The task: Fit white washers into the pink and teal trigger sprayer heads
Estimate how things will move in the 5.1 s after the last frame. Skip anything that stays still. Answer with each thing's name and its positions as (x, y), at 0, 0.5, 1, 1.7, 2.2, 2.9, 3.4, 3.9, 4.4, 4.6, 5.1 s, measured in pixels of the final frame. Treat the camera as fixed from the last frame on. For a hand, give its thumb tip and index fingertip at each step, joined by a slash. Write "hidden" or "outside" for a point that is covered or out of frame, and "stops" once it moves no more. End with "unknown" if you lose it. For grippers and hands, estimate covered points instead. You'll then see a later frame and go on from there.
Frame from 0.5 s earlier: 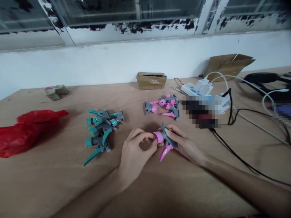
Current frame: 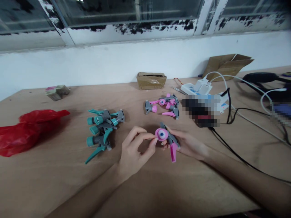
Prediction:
pink and grey trigger sprayer head: (168, 140) (168, 142) (164, 144) (146, 130) (148, 126) (146, 104) stops
pink and grey trigger sprayer head: (151, 107) (151, 107) (151, 107) (151, 107) (149, 98) (172, 130) (168, 147) (166, 143) (168, 143) (169, 142) (170, 141)
small white washer: hidden hidden hidden hidden hidden hidden (172, 144) (163, 142) (166, 144) (167, 143) (167, 141)
left hand: (153, 140)/(156, 140) (155, 143)/(161, 140) (160, 145)/(157, 140) (142, 131)/(144, 126) (143, 127)/(144, 123) (153, 122)/(154, 117) (169, 150)/(170, 141) (160, 143)/(156, 138) (160, 148)/(167, 144) (160, 149)/(168, 143) (159, 149)/(169, 141)
right hand: (166, 129)/(163, 135) (165, 131)/(162, 138) (163, 133)/(157, 139) (151, 117)/(150, 104) (148, 101)/(145, 98) (175, 124)/(171, 127) (169, 132)/(163, 137) (167, 149)/(161, 136) (169, 151)/(162, 135) (170, 148)/(163, 135) (170, 147)/(164, 135)

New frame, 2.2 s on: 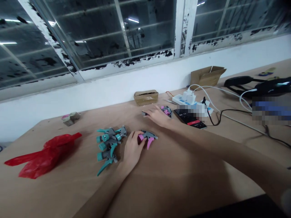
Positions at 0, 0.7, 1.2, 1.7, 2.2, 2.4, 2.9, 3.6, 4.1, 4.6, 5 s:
pink and grey trigger sprayer head: (148, 137) (145, 118) stops
pink and grey trigger sprayer head: (146, 114) (165, 138) (161, 151) (160, 149) (161, 149) (162, 148) (162, 146) (162, 147) (162, 146) (162, 148) (162, 148)
small white washer: hidden hidden (166, 149) (159, 149) (161, 150) stops
left hand: (144, 139)/(144, 135) (150, 133)/(150, 129) (164, 155)/(164, 147) (156, 150)/(153, 146) (157, 154)/(161, 150) (156, 154)/(162, 148) (156, 155)/(163, 147) (155, 152)/(162, 148) stops
right hand: (146, 117)/(143, 114) (168, 133)/(166, 136) (162, 139)/(159, 145) (163, 154)/(157, 144) (165, 155)/(157, 143) (165, 153)/(158, 142) (165, 152)/(159, 143) (166, 152)/(158, 141) (166, 150)/(159, 140) (166, 152)/(158, 142) (167, 151)/(159, 142)

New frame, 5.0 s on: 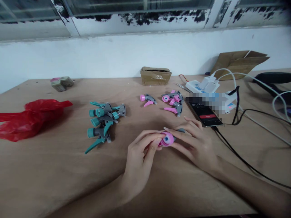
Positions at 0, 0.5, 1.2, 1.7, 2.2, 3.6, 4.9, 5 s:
pink and grey trigger sprayer head: (168, 139) (168, 141) (168, 145) (174, 126) (173, 127) (177, 143) (174, 144) (174, 145)
small white washer: (166, 139) (167, 141) (166, 146) (162, 136) (151, 122) (172, 139) (170, 141) (170, 142)
left hand: (159, 142)/(169, 138) (164, 145)/(167, 142) (164, 145)/(167, 148) (158, 137)/(158, 138) (148, 128)/(152, 123) (175, 159)/(180, 142) (166, 151)/(170, 139) (167, 152)/(171, 140)
right hand: (171, 142)/(165, 130) (171, 144)/(165, 131) (169, 146)/(164, 138) (175, 130)/(175, 123) (173, 132)/(174, 123) (170, 146)/(171, 139) (169, 146)/(169, 139) (170, 147)/(169, 141)

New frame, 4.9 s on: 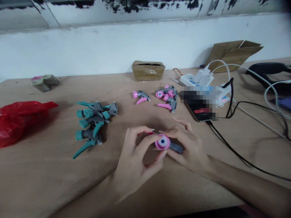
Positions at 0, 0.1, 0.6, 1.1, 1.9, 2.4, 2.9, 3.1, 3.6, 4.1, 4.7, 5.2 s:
pink and grey trigger sprayer head: (167, 144) (167, 145) (168, 143) (168, 143) (166, 141) (164, 145) (165, 141) (165, 143) (163, 143) (154, 135) (134, 113) (134, 112)
pink and grey trigger sprayer head: (170, 104) (170, 104) (170, 104) (170, 104) (170, 104) (170, 104) (170, 104) (170, 104) (170, 104) (170, 104) (168, 103) (161, 120)
small white washer: (163, 141) (163, 142) (165, 142) (167, 143) (167, 142) (163, 144) (166, 141) (164, 142) (163, 143) (155, 134) hidden hidden
left hand: (159, 152)/(162, 140) (160, 152)/(163, 140) (161, 152)/(167, 140) (163, 150)/(168, 142) (161, 149)/(168, 140) (161, 152)/(168, 148) (159, 149)/(164, 143) (161, 151)/(167, 146) (162, 150)/(166, 144) (154, 141)/(156, 140) (134, 122)/(132, 113) (153, 143)/(155, 134)
right hand: (162, 146)/(162, 139) (163, 147)/(162, 141) (164, 146)/(161, 138) (164, 146)/(162, 140) (161, 144)/(158, 137) (162, 147)/(155, 138) (161, 146)/(156, 134) (161, 145)/(157, 136) (159, 147)/(157, 138) (156, 148)/(158, 130) (162, 113)/(166, 100) (160, 125)/(163, 126)

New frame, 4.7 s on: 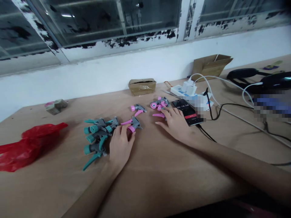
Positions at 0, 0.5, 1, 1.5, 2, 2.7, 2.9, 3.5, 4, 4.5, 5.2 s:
pink and grey trigger sprayer head: (161, 113) (157, 128) (158, 139) (159, 140) (157, 142) (159, 145) (158, 144) (160, 140) (162, 135) (161, 142) (161, 142)
small white washer: hidden hidden (152, 139) (153, 140) (152, 142) (152, 145) (152, 145) (148, 142) (146, 138) (154, 141) (154, 142)
left hand: (134, 133)/(131, 125) (151, 149)/(151, 140) (151, 145)/(151, 140) (148, 146)/(154, 139) (145, 144)/(152, 142) (150, 144)/(152, 146) (148, 144)/(150, 147) (145, 142)/(144, 144) (144, 141)/(146, 138) (148, 146)/(155, 142) (153, 152)/(159, 145)
right hand: (157, 122)/(160, 111) (157, 133)/(159, 133) (156, 143)/(152, 135) (156, 143)/(151, 136) (156, 146)/(151, 139) (157, 148)/(151, 141) (157, 148)/(151, 141) (159, 140)/(154, 134) (159, 139)/(156, 133) (156, 148)/(153, 140) (158, 146)/(154, 139)

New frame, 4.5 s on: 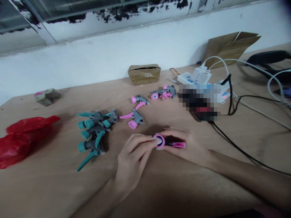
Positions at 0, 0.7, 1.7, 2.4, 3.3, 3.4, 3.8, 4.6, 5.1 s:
pink and grey trigger sprayer head: (134, 119) (134, 119) (134, 119) (134, 119) hidden hidden hidden hidden (142, 109)
pink and grey trigger sprayer head: (168, 142) (168, 142) (168, 142) (166, 147) (138, 119) (139, 119) (141, 115) (138, 109) (149, 111)
pink and grey trigger sprayer head: (159, 95) (159, 95) (159, 95) (159, 95) (159, 95) (159, 95) (159, 95) (157, 105) (166, 140)
pink and grey trigger sprayer head: (170, 91) (170, 91) (170, 91) (170, 91) (170, 91) (170, 91) (168, 93) (167, 97) (174, 124)
small white washer: (159, 141) (159, 141) (160, 140) (158, 145) (132, 119) (132, 118) hidden hidden hidden
left hand: (152, 147)/(161, 143) (158, 154)/(166, 146) (156, 150)/(163, 146) (160, 153)/(157, 138) (137, 126)/(131, 115) (139, 128)/(131, 114) (141, 120)/(134, 107) (139, 116)/(132, 103) (141, 114)/(142, 100)
right hand: (161, 148)/(158, 138) (163, 146)/(158, 138) (163, 145)/(160, 138) (165, 148)/(161, 144) (159, 151)/(161, 123) (159, 150)/(161, 123) (163, 98)/(162, 92) (156, 110)/(156, 99) (167, 146)/(162, 126)

